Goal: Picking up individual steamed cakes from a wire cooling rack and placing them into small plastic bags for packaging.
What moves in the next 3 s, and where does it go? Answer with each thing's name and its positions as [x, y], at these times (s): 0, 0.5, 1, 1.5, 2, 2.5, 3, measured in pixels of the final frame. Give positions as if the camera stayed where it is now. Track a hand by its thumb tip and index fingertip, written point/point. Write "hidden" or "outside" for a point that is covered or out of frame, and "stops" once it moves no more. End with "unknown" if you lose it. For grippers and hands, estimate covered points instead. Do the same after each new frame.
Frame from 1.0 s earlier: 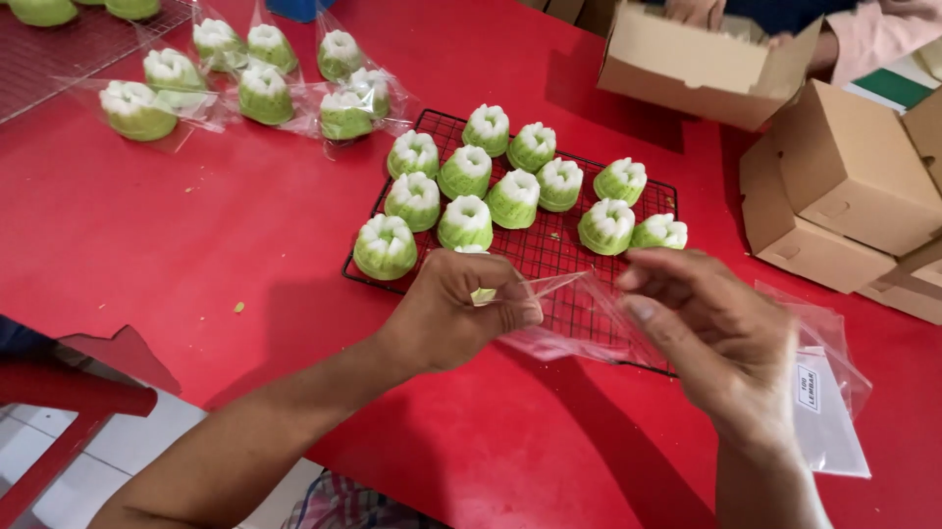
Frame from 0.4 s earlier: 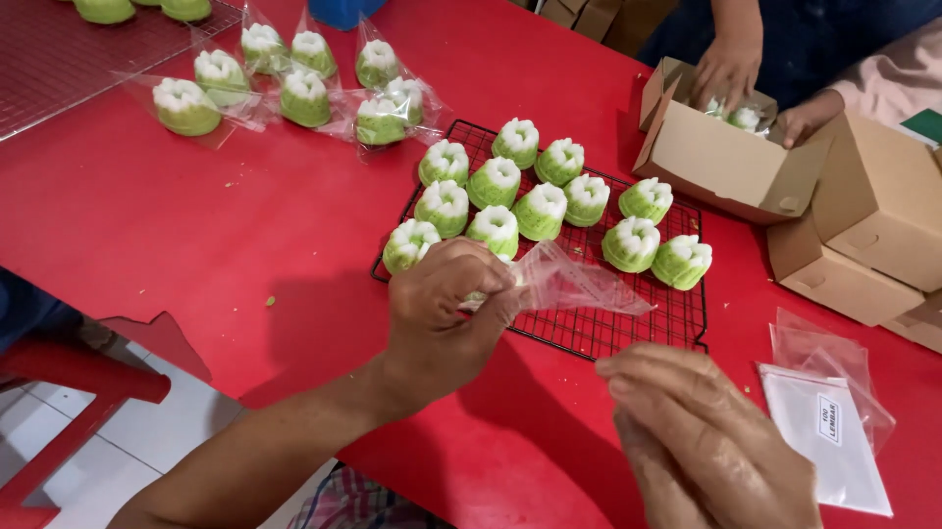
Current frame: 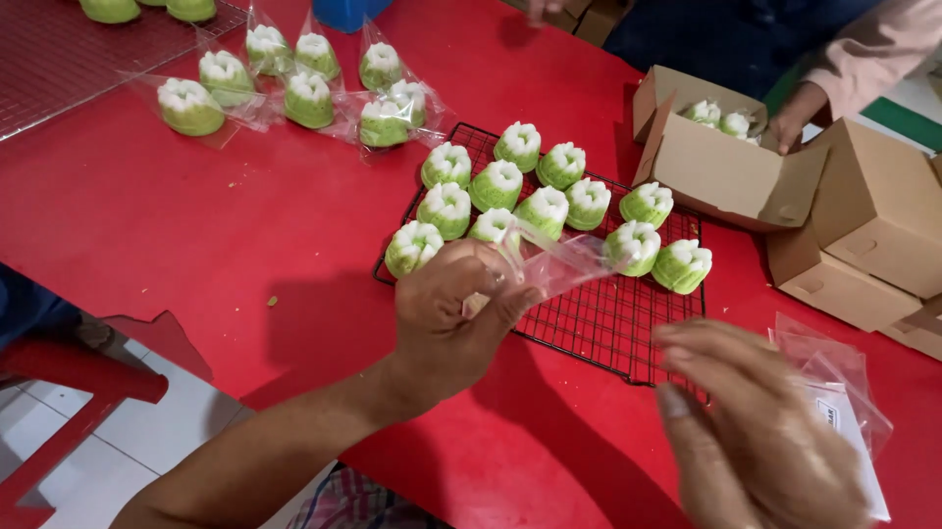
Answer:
small clear plastic bag: [552, 267] [567, 315] [589, 332] [605, 300] [555, 322] [530, 356] [474, 310]
left hand: [535, 286]/[499, 299] [522, 316]/[516, 338] [563, 328]/[542, 350] [566, 318]/[540, 318] [530, 321]/[495, 340] [507, 301]/[477, 327] [491, 311]/[450, 264]
right hand: [672, 389]/[654, 356] [619, 394]/[622, 371] [638, 329]/[642, 310] [582, 352]/[587, 306] [601, 350]/[580, 326] [582, 381]/[565, 351] [520, 347]/[528, 378]

